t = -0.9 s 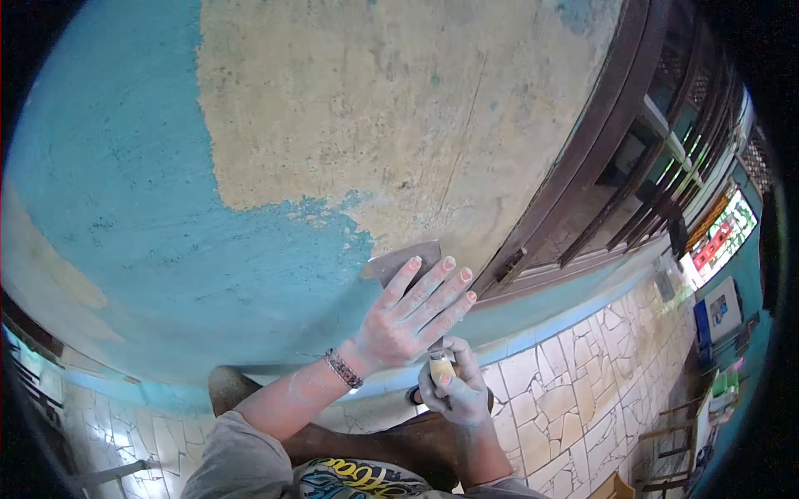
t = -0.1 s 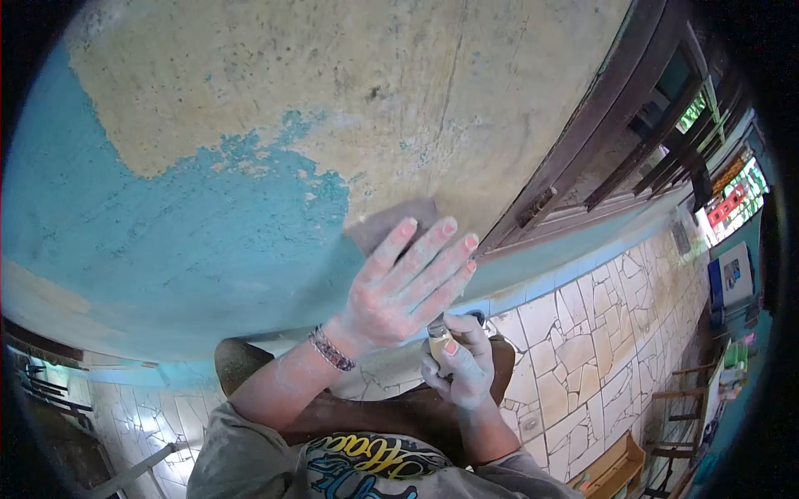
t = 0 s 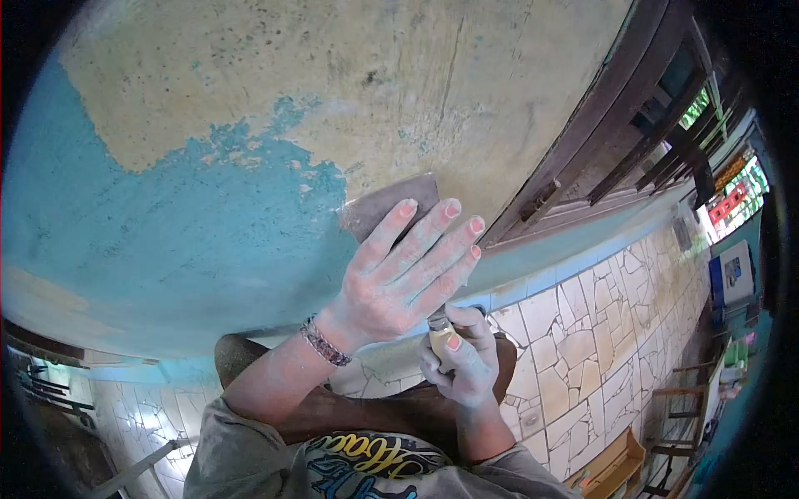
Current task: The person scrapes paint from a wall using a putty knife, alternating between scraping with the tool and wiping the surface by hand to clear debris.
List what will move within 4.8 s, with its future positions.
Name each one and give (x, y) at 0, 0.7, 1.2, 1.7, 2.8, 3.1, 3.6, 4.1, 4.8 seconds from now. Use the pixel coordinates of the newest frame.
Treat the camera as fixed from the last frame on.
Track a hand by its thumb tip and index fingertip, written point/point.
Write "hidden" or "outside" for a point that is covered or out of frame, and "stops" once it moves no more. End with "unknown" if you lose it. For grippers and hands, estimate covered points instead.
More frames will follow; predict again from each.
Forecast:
metal putty knife with wooden handle: (416, 266) (410, 281) (400, 280) (401, 287) (388, 279) (397, 275) (423, 271) (440, 284) (515, 234)
left hand: (446, 281)/(465, 252) (441, 290)/(457, 270) (428, 291)/(447, 270) (427, 298)/(445, 279) (412, 296)/(427, 273) (426, 296)/(439, 273) (445, 295)/(461, 271) (463, 307)/(478, 277) (500, 300)/(476, 257)
right hand: (449, 342)/(442, 305) (438, 347)/(434, 313) (427, 348)/(422, 318) (427, 349)/(420, 324) (415, 333)/(402, 311) (423, 335)/(411, 309) (449, 326)/(432, 317) (489, 340)/(482, 302) (704, 171)/(677, 243)

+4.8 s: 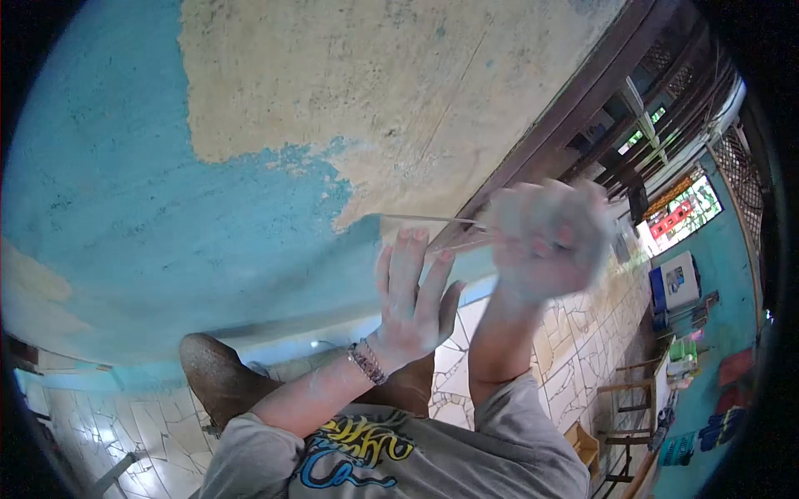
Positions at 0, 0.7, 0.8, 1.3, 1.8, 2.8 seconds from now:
metal putty knife with wooden handle: (464, 230) (474, 224) (454, 231) (453, 230) (439, 233) (451, 244)
left hand: (451, 280)/(440, 245) (484, 291)/(413, 210) (476, 284)/(410, 210) (468, 289)/(410, 202) (468, 303)/(411, 211) (456, 318)/(411, 223)
right hand: (571, 194)/(555, 229) (613, 249)/(583, 278) (570, 237)/(546, 266) (560, 227)/(542, 258) (524, 236)/(513, 272) (564, 264)/(538, 291)

